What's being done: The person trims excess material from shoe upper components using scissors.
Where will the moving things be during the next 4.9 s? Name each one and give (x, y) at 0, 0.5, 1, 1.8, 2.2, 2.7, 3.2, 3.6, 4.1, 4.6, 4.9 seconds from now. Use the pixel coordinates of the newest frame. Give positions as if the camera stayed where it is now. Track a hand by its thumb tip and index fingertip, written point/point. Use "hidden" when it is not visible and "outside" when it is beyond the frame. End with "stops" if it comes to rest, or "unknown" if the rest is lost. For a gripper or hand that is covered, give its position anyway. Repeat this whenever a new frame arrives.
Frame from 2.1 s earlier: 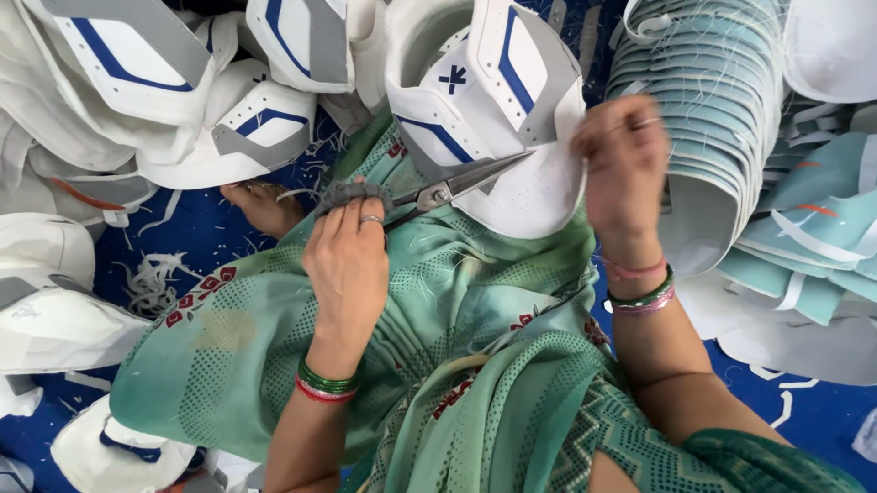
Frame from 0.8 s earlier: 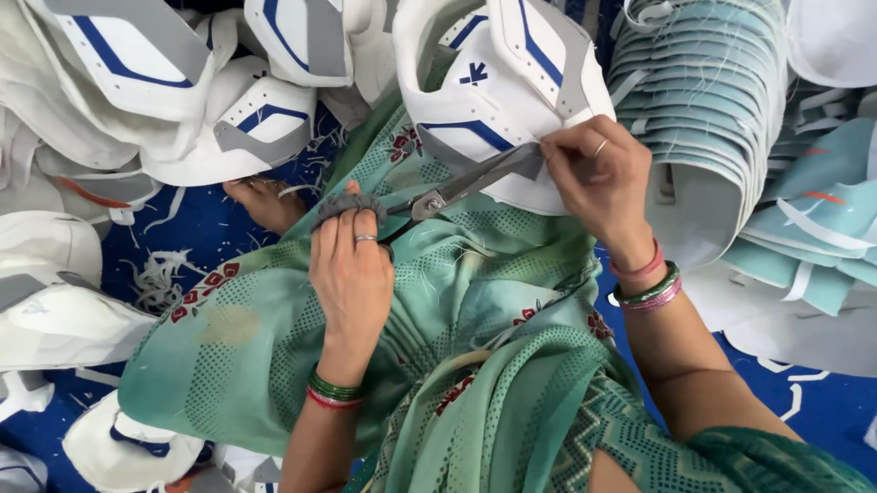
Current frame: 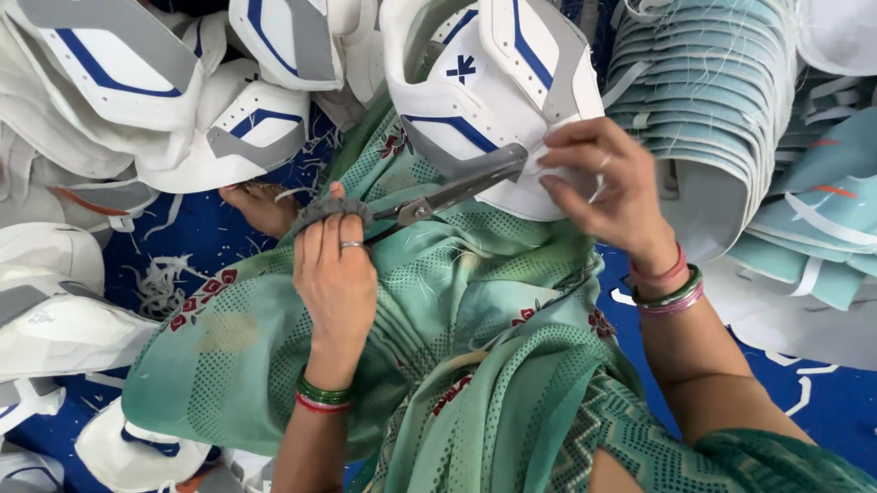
large metal scissors: (415, 210) (421, 217) (415, 204) (373, 200) (381, 150) (409, 151) (405, 199) (417, 203) (399, 193) (393, 142) (406, 145)
white shoe upper with blue stripes: (491, 99) (489, 96) (488, 99) (511, 90) (525, 90) (530, 82) (529, 84) (532, 83) (536, 82) (535, 78) (529, 79)
left hand: (353, 234)/(351, 207) (357, 234)/(366, 210) (349, 225)/(350, 196) (419, 232)/(374, 203) (439, 179)/(417, 170) (445, 203)/(410, 174) (346, 230)/(340, 203) (360, 245)/(354, 216) (357, 234)/(352, 208) (454, 193)/(434, 176) (452, 192)/(434, 178)
right hand: (563, 172)/(558, 163) (541, 170)/(526, 155) (556, 160)/(559, 163) (592, 147)/(609, 72) (738, 79)/(762, 42) (489, 153)/(480, 142) (506, 119)/(508, 123) (515, 108)/(515, 109) (532, 99)/(535, 108) (469, 177)/(454, 144) (445, 138)/(441, 129)

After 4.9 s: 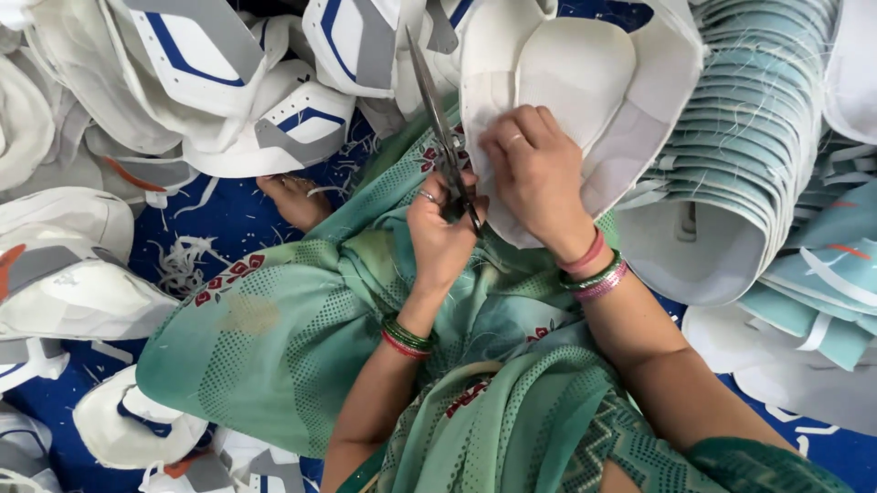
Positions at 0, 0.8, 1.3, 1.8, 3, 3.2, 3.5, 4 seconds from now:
large metal scissors: (447, 151) (478, 242) (475, 234) (431, 137) (400, 188) (369, 190) (428, 104) (349, 128)
white shoe upper with blue stripes: (573, 103) (577, 97) (573, 96) (570, 98) (601, 106) (594, 107) (592, 112) (516, 105)
left hand: (483, 200)/(469, 184) (471, 327)/(488, 309) (475, 318)/(485, 301) (484, 166)/(458, 139) (343, 240)/(335, 193) (383, 221)/(369, 196) (500, 169)/(477, 155) (444, 181)/(419, 169)
right hand: (488, 147)/(487, 138) (503, 130)/(512, 130) (503, 125)/(518, 132) (505, 143)/(499, 127) (525, 117)/(529, 131) (535, 119)/(534, 131) (592, 296)/(592, 288) (603, 138)/(577, 108)

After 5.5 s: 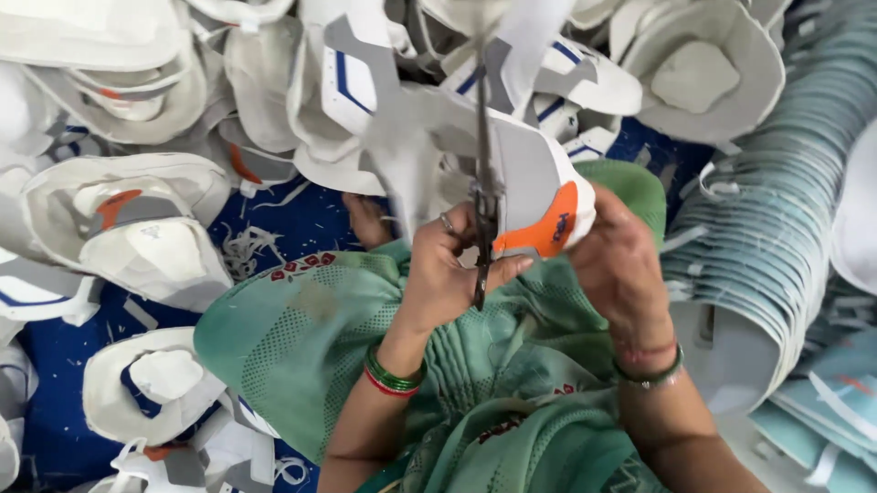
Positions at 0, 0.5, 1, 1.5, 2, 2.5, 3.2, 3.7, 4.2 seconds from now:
large metal scissors: (484, 185) (506, 284) (538, 281) (553, 288) (407, 248) (403, 245) (540, 259) (439, 259) outside
white shoe upper with blue stripes: (486, 171) (584, 160) (613, 153) (612, 142) (641, 203) (647, 155) (653, 183) (563, 275) hidden
left hand: (526, 267)/(500, 243) (482, 330)/(473, 275) (498, 320)/(498, 271) (521, 335)/(525, 273) (466, 307)/(456, 276) (466, 295)/(451, 263) (499, 290)/(503, 262) (448, 293)/(416, 276) outside
right hand: (628, 259)/(580, 190) (688, 234)/(665, 192) (674, 268)/(666, 206) (662, 279)/(652, 208) (828, 249)/(795, 196) (827, 229)/(785, 184) (757, 262)/(716, 207) (682, 179)/(632, 209) (462, 119)/(468, 125)

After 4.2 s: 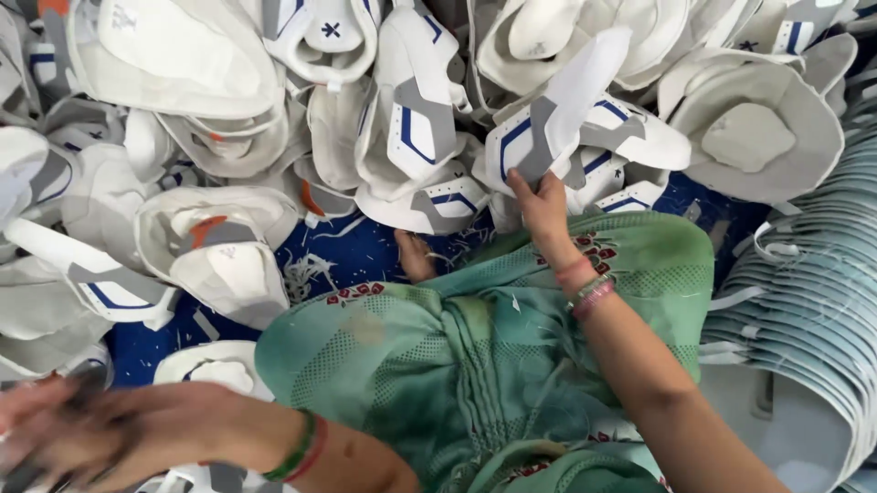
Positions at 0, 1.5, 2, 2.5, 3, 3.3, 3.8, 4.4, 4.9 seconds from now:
large metal scissors: (75, 431) (625, 207) (553, 268) (559, 289) (519, 262) (539, 272) (559, 264) stops
white shoe upper with blue stripes: (551, 116) (875, 291) (690, 278) (658, 259) stops
left hand: (75, 455)/(50, 402) (612, 277)/(634, 250) (594, 284)/(578, 267) (593, 329)/(593, 322) (526, 304)/(513, 267) (487, 278)/(499, 249) (502, 255)/(520, 236) (495, 263)/(515, 240) (500, 262)/(518, 239)
right hand: (514, 175)/(518, 181) outside (869, 234)/(863, 225) (683, 280)/(686, 266) (652, 292)/(662, 288) (677, 286)/(681, 284) (658, 286)/(667, 279) (670, 281)/(671, 278) (655, 285)/(660, 277)

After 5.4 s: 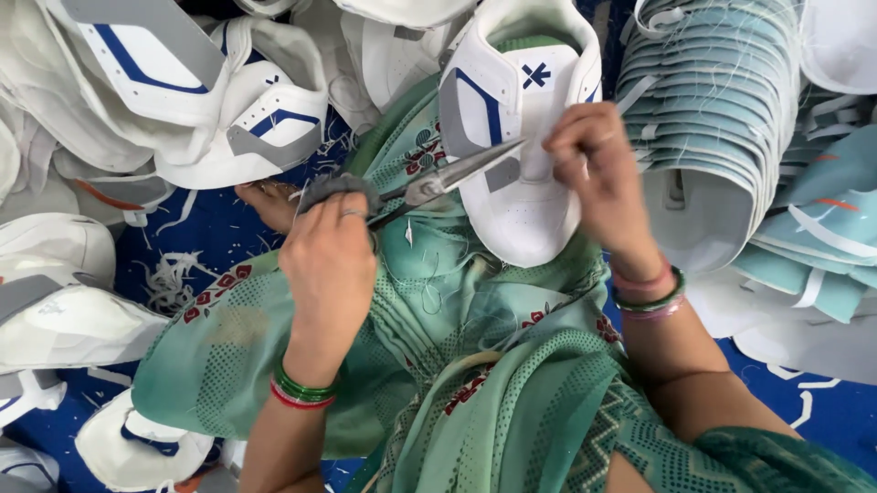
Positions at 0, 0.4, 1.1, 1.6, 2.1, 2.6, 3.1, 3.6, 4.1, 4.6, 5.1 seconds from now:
large metal scissors: (425, 189) (399, 205) (412, 213) (422, 214) (408, 211) (417, 211) (431, 211) (443, 208) (449, 209) (391, 205) (378, 194)
left hand: (355, 226)/(355, 195) (348, 250)/(339, 201) (352, 243)/(352, 207) (357, 235)/(362, 204) (344, 235)/(347, 194) (351, 234)/(359, 201) (366, 231)/(371, 202) (378, 224)/(380, 201) (382, 230)/(387, 208) (357, 251)/(351, 221) (410, 243)/(394, 227)
right hand: (552, 154)/(558, 151) (523, 184)/(526, 161) (527, 174)/(532, 170) (526, 176)/(533, 171) (526, 174)/(533, 172) (564, 150)/(564, 152) (563, 189)/(567, 180) (565, 189)/(572, 179) (566, 197)/(565, 192) (522, 162)/(522, 152) (499, 158)/(509, 104)

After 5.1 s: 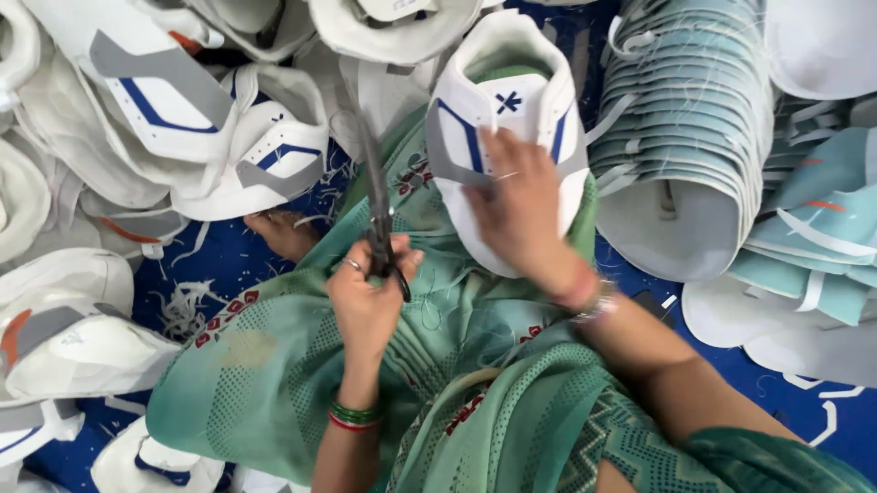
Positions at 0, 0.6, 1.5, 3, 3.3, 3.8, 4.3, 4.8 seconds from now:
large metal scissors: (380, 212) (388, 175) (401, 214) (425, 216) (422, 215) (422, 205) (388, 195) (362, 131)
white shoe upper with blue stripes: (507, 137) (577, 120) (527, 104) (529, 102) (532, 104) (532, 103) (542, 102) (521, 107)
left hand: (411, 258)/(395, 243) (473, 202)/(449, 182) (355, 254)/(345, 226) (371, 252)/(366, 223) (367, 247)/(367, 223) (367, 226)/(363, 208) (358, 226)/(348, 194) (422, 138)/(395, 129)
right hand: (492, 175)/(498, 126) (646, 115)/(644, 78) (501, 126)/(501, 128) (515, 132)/(515, 133) (523, 123)/(525, 129) (516, 119)/(524, 126) (517, 131)/(519, 131) (594, 251)/(579, 224)

